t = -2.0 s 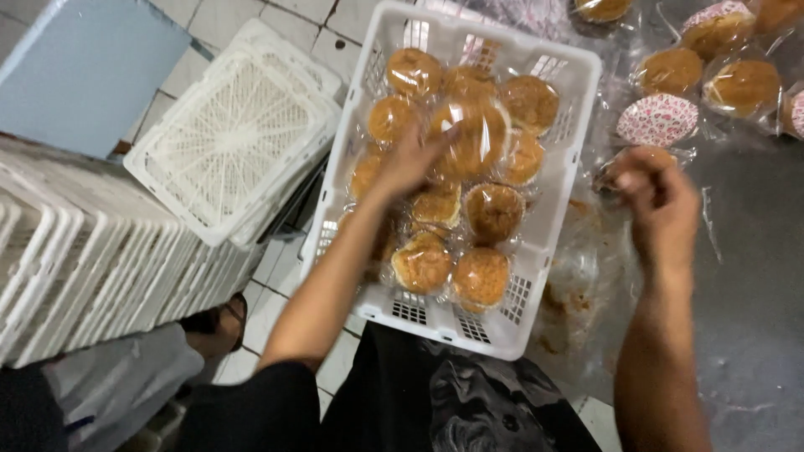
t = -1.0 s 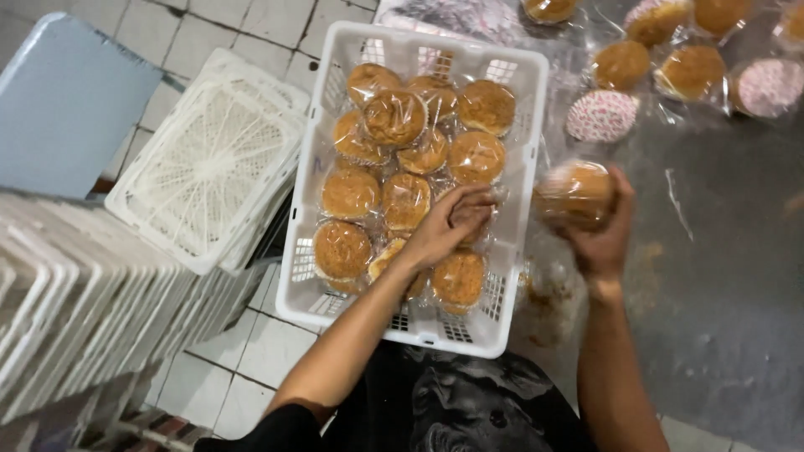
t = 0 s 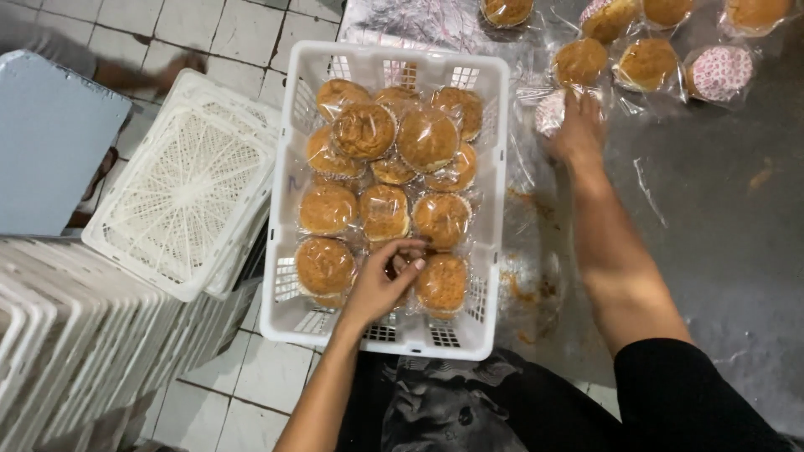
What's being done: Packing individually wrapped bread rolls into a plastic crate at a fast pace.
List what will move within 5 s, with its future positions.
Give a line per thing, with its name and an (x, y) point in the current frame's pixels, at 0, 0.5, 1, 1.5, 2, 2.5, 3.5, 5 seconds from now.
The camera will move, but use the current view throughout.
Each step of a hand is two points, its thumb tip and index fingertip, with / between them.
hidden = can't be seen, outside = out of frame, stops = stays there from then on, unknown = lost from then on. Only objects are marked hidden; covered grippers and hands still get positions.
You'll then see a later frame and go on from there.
wrapped bread roll: (560, 113) (591, 174) (410, 242) (368, 275) (362, 298) (367, 311) (493, 229) (359, 176)
left hand: (420, 268)/(423, 248) (491, 273)/(494, 240) (401, 242)/(386, 203) (347, 217)/(363, 217) (367, 255)/(363, 244) (378, 304)/(371, 290) (452, 180)/(450, 184) (376, 222)/(375, 210)
right hand: (542, 133)/(572, 76) (574, 174)/(607, 159) (436, 263)/(471, 197) (398, 251)/(403, 250) (417, 253)/(406, 257) (430, 324)/(443, 320) (571, 237)/(563, 244) (612, 149)/(654, 99)

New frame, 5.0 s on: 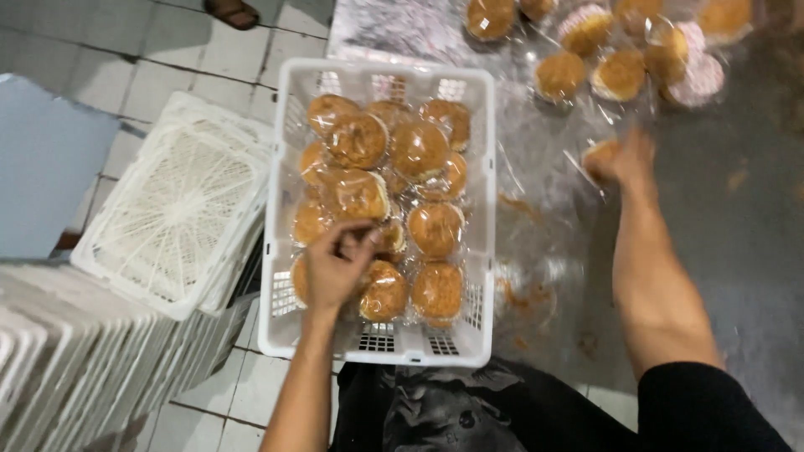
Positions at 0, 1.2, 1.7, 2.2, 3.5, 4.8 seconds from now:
wrapped bread roll: (605, 161) (360, 290) (339, 318) (311, 258) (454, 232) (411, 196)
wrapped bread roll: hidden hidden hidden (504, 184) (504, 184) (602, 166)
left hand: (372, 236)/(370, 225) (327, 219)/(345, 221) (369, 304)/(365, 292) (284, 217)/(290, 218) (387, 253)/(394, 226) (495, 234)/(503, 213)
right hand: (596, 155)/(633, 107) (379, 275)/(388, 267) (363, 306)/(375, 307) (529, 289)/(618, 237) (455, 250)/(474, 221) (574, 204)/(593, 173)

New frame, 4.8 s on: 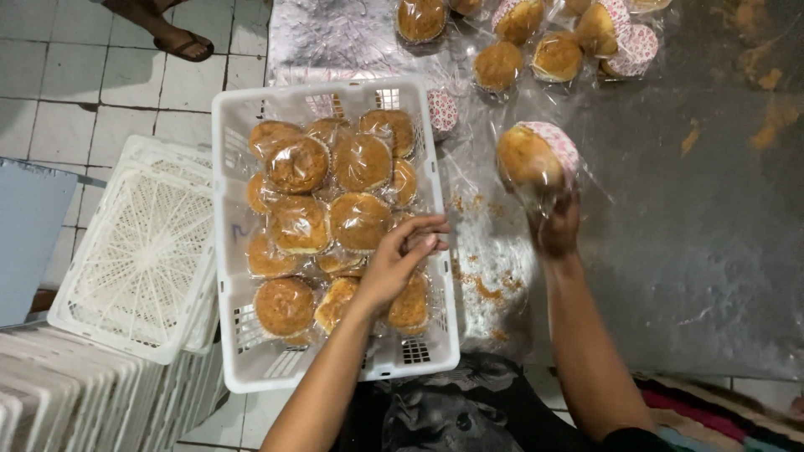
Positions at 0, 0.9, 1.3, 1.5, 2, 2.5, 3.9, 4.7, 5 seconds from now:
wrapped bread roll: (536, 158) (343, 288) (307, 285) (298, 289) (296, 284) (280, 306) (299, 317) (334, 257) (294, 302)
left hand: (435, 244)/(444, 220) (331, 263)/(352, 236) (296, 251)/(311, 241) (322, 335)/(322, 247) (313, 278)/(313, 225) (265, 232)/(286, 228) (277, 222)/(280, 220) (293, 262)/(297, 242) (235, 275)/(231, 246)
right hand: (521, 198)/(534, 165) (382, 275)/(378, 223) (340, 294)/(367, 220) (347, 282)/(371, 215) (324, 293)/(355, 217) (337, 289)/(342, 284) (385, 255)/(375, 265) (369, 281)/(362, 252) (317, 338)/(326, 283)

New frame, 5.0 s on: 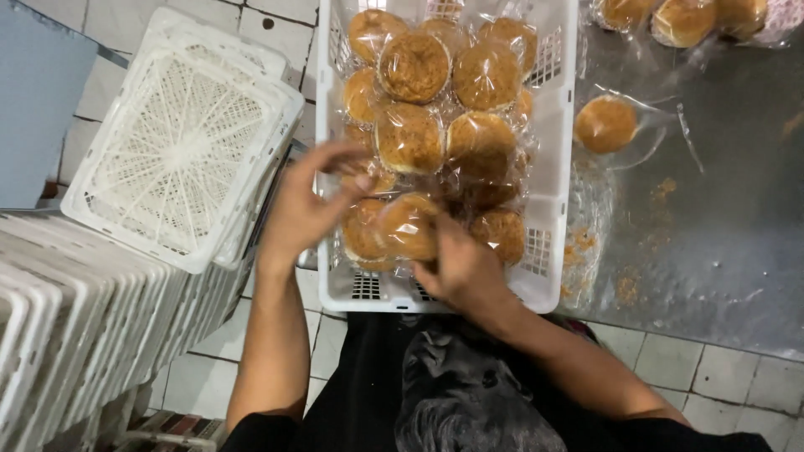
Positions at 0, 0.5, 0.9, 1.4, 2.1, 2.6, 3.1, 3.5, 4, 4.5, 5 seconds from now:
white plastic crate: (446, 144) (446, 144) (446, 144) (446, 144) (446, 144) (446, 144) (446, 144) (446, 144) (446, 144) (446, 144) (434, 160)
wrapped bread roll: (605, 124) (592, 147) (620, 154) (532, 200) (490, 269) (468, 177) (556, 151) (551, 159) (475, 217) (479, 226) (479, 226)
left hand: (368, 186)/(367, 152) (400, 251)/(429, 205) (570, 209)/(535, 141) (492, 155)/(497, 143) (513, 255)/(503, 237) (411, 139)/(411, 137) (476, 104)/(483, 103) (487, 170)/(486, 144) (341, 168)/(307, 142) (410, 261)/(430, 225) (315, 161)/(312, 163)
right hand: (414, 270)/(432, 213) (589, 158)/(599, 109) (559, 205)/(598, 136) (513, 220)/(559, 136) (507, 259)/(503, 255) (711, 194)/(755, 192) (631, 144)/(623, 148) (580, 204)/(552, 167) (458, 228)/(500, 202) (446, 190)/(472, 132) (542, 186)/(551, 192)

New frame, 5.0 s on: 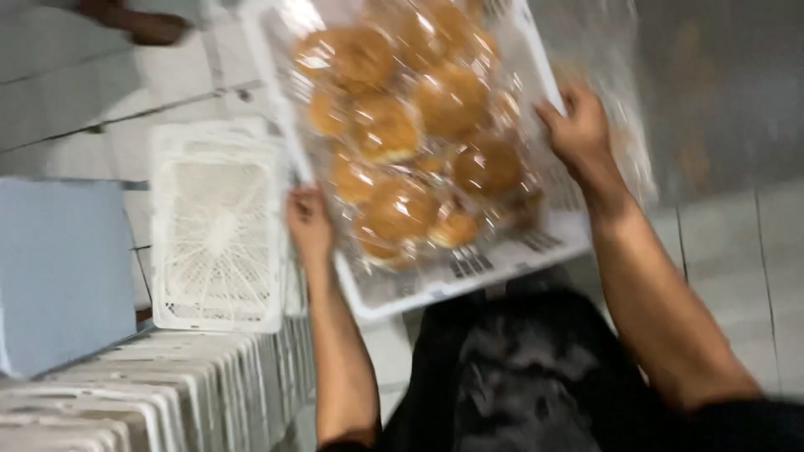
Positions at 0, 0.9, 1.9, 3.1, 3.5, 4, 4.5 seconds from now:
white plastic crate: (421, 138) (432, 137) (483, 126) (435, 166) (457, 143) (450, 155) (447, 160)
white lattice crate lid: (219, 231) (219, 231) (226, 241) (400, 112) (441, 140) (443, 144) (447, 154)
left hand: (317, 190)/(317, 194) (309, 205)/(321, 213) (269, 301)/(296, 300) (230, 76)/(201, 71) (311, 79)/(311, 94) (308, 69)/(328, 104) (315, 96)/(326, 132)
right hand: (539, 111)/(551, 113) (541, 122)/(541, 115) (599, 156)/(602, 143) (638, 56)/(592, 60) (563, 151)/(558, 139) (556, 149)/(558, 144) (559, 146)/(556, 161)

